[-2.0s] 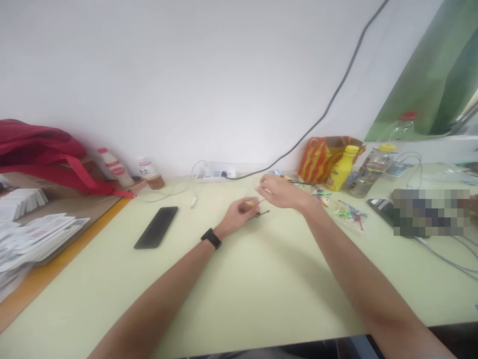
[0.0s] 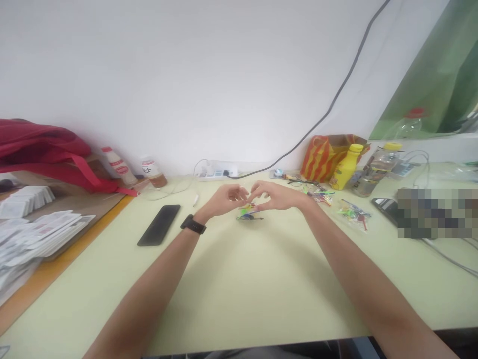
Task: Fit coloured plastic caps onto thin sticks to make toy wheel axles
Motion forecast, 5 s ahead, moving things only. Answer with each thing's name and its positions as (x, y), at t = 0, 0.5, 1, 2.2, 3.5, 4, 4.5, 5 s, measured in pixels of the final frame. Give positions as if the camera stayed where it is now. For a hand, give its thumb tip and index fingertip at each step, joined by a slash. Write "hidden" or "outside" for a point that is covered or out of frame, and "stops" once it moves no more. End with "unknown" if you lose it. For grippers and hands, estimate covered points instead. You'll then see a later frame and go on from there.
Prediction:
clear plastic bag of coloured sticks: (249, 211) (250, 213) (249, 210) (243, 184) (246, 195) (250, 194) (246, 194) (248, 199)
left hand: (249, 203)/(249, 199) (246, 204)/(249, 199) (246, 204)/(247, 201) (231, 171)/(228, 170) (237, 184)/(233, 183) (232, 178)/(235, 178) (236, 183)/(232, 177) (245, 188)/(243, 192)
right hand: (255, 213)/(246, 205) (256, 206)/(248, 206) (255, 209)/(254, 208) (253, 200)/(245, 187) (257, 183)/(255, 181) (264, 173)/(259, 176) (257, 180)/(256, 174) (254, 185)/(251, 181)

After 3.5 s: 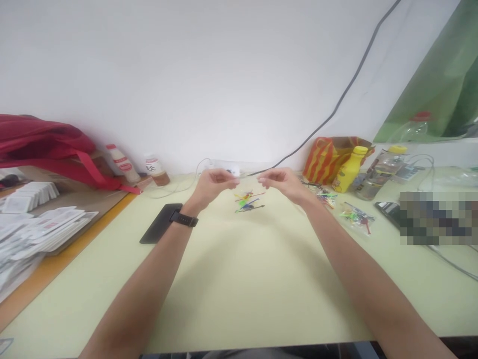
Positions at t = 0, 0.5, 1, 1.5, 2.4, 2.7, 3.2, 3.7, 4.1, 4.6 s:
left hand: (240, 184)/(236, 182) (236, 178)/(238, 178) (239, 183)/(235, 176) (248, 188)/(246, 191) (244, 184)/(241, 187) (243, 183)/(241, 187) (244, 188)/(241, 185) (236, 179)/(238, 175) stops
right hand: (260, 183)/(258, 181) (267, 173)/(262, 176) (260, 180)/(260, 174) (257, 185)/(254, 181) (267, 179)/(269, 190) (256, 189)/(257, 191) (257, 186)/(256, 187) (264, 179)/(259, 173) (264, 175)/(259, 173) (264, 174)/(262, 170)

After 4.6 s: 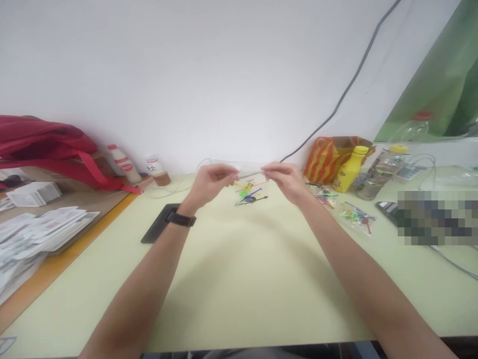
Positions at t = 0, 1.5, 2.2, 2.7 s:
left hand: (240, 178)/(239, 175) (241, 179)/(240, 179) (247, 183)/(240, 185) (247, 182)/(245, 189)
right hand: (265, 174)/(262, 170) (258, 177)/(256, 169) (259, 174)/(257, 175) (260, 179)/(257, 180)

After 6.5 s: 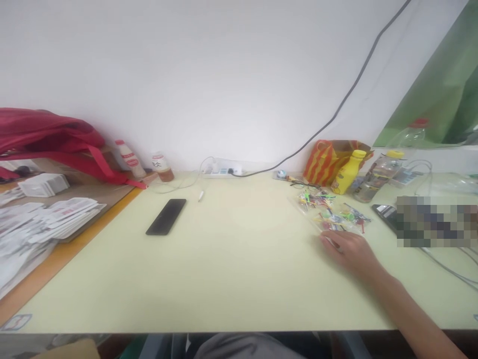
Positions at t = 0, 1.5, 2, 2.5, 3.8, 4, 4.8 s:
clear plastic bag: (308, 203) (308, 203) (308, 203) (307, 205) (266, 214) (266, 225) (270, 212)
thin black stick: hidden hidden hidden hidden (270, 213) (271, 215) (260, 220)
thin green stick: hidden hidden hidden hidden (262, 206) (263, 214) (240, 227)
green plastic cap: hidden hidden hidden hidden (262, 207) (263, 215) (243, 225)
blue stick with blue cap: hidden hidden hidden hidden (267, 225) (268, 231) (251, 230)
yellow stick with yellow cap: hidden hidden hidden hidden (261, 223) (262, 228) (247, 236)
red stick with red cap: hidden hidden hidden hidden (269, 217) (268, 221) (259, 229)
right hand: (325, 241)/(323, 240) (326, 240)/(324, 242) (331, 203)/(328, 203) (308, 200)/(312, 199) (278, 201)/(276, 200) (277, 201)/(275, 202) (299, 194)/(289, 197)

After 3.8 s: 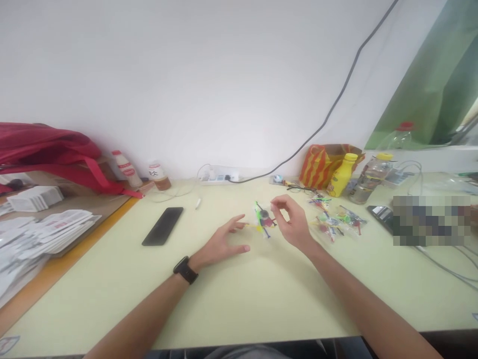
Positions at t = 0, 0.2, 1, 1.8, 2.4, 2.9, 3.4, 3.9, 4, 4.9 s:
clear plastic bag: (264, 219) (265, 231) (269, 217) (261, 190) stops
thin white stick: hidden hidden hidden (230, 230) (215, 217) (224, 205) (227, 204) (241, 216) stops
white plastic cap: hidden hidden hidden (227, 231) (211, 217) (221, 207) (223, 214) (224, 214) (224, 214) hidden
thin black stick: (268, 218) (269, 220) (258, 225) (258, 225) (258, 225) (258, 225) (258, 225) (259, 225) (258, 223) (230, 208)
black plastic cap: hidden hidden (257, 225) (257, 225) (257, 225) (257, 225) (257, 225) (257, 225) (256, 223) (229, 217)
thin green stick: (258, 211) (260, 220) (238, 233) (242, 231) stops
green plastic cap: (258, 212) (260, 221) (241, 231) stops
blue stick with blue cap: (265, 230) (266, 237) (251, 235) stops
yellow stick with yellow cap: (259, 228) (260, 234) (247, 242) stops
red stick with red cap: (267, 222) (266, 226) (258, 235) stops
left hand: (248, 247)/(246, 215) (250, 238)/(251, 233) (245, 239)/(247, 227) (237, 230)/(237, 227) (226, 218)/(224, 216) (232, 212)/(225, 198) (228, 215)/(227, 214) (223, 212)/(223, 213) (222, 211)/(223, 211) (232, 219)/(232, 217)
right hand: (275, 205)/(273, 205) (274, 206)/(272, 207) (295, 199)/(286, 201) (271, 217)/(265, 212) (246, 211)/(243, 208) (231, 208)/(227, 206) (232, 211)/(230, 209) (257, 231)/(259, 227) (257, 230)/(258, 226) (232, 217)/(235, 215)

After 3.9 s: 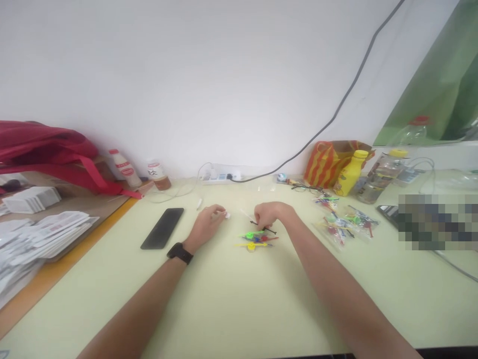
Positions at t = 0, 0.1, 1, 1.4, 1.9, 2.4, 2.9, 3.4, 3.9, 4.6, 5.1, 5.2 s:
thin black stick: (264, 227) (263, 226) (233, 209) (242, 200) (258, 222) (253, 221) stops
black plastic cap: (261, 226) (260, 225) (232, 219) (232, 217) stops
thin green stick: (252, 235) (252, 235) (252, 235) (252, 235) (252, 235) (252, 235) (237, 207) (236, 205) (247, 207) (248, 206) (253, 208) (251, 214)
green plastic cap: (250, 235) (250, 235) (250, 235) (250, 235) (250, 235) (250, 235) (237, 209) (234, 215) hidden hidden hidden hidden
left hand: (226, 213)/(226, 213) (225, 212)/(226, 212) (235, 220)/(236, 219) (235, 221)/(232, 222) (236, 221)/(240, 219) (235, 219)/(238, 216) (227, 211)/(230, 204) (235, 219)/(233, 219) (232, 227)/(232, 220) (227, 220)/(238, 217) stops
right hand: (261, 233)/(264, 229) (261, 232)/(263, 228) (235, 218)/(238, 216) (242, 208)/(241, 205) (249, 217)/(245, 213) (244, 220)/(243, 218) (239, 215)/(238, 211) (236, 209)/(235, 209) (247, 213)/(246, 211) (246, 213)/(247, 212) (253, 218)/(254, 218) (250, 219)/(251, 218)

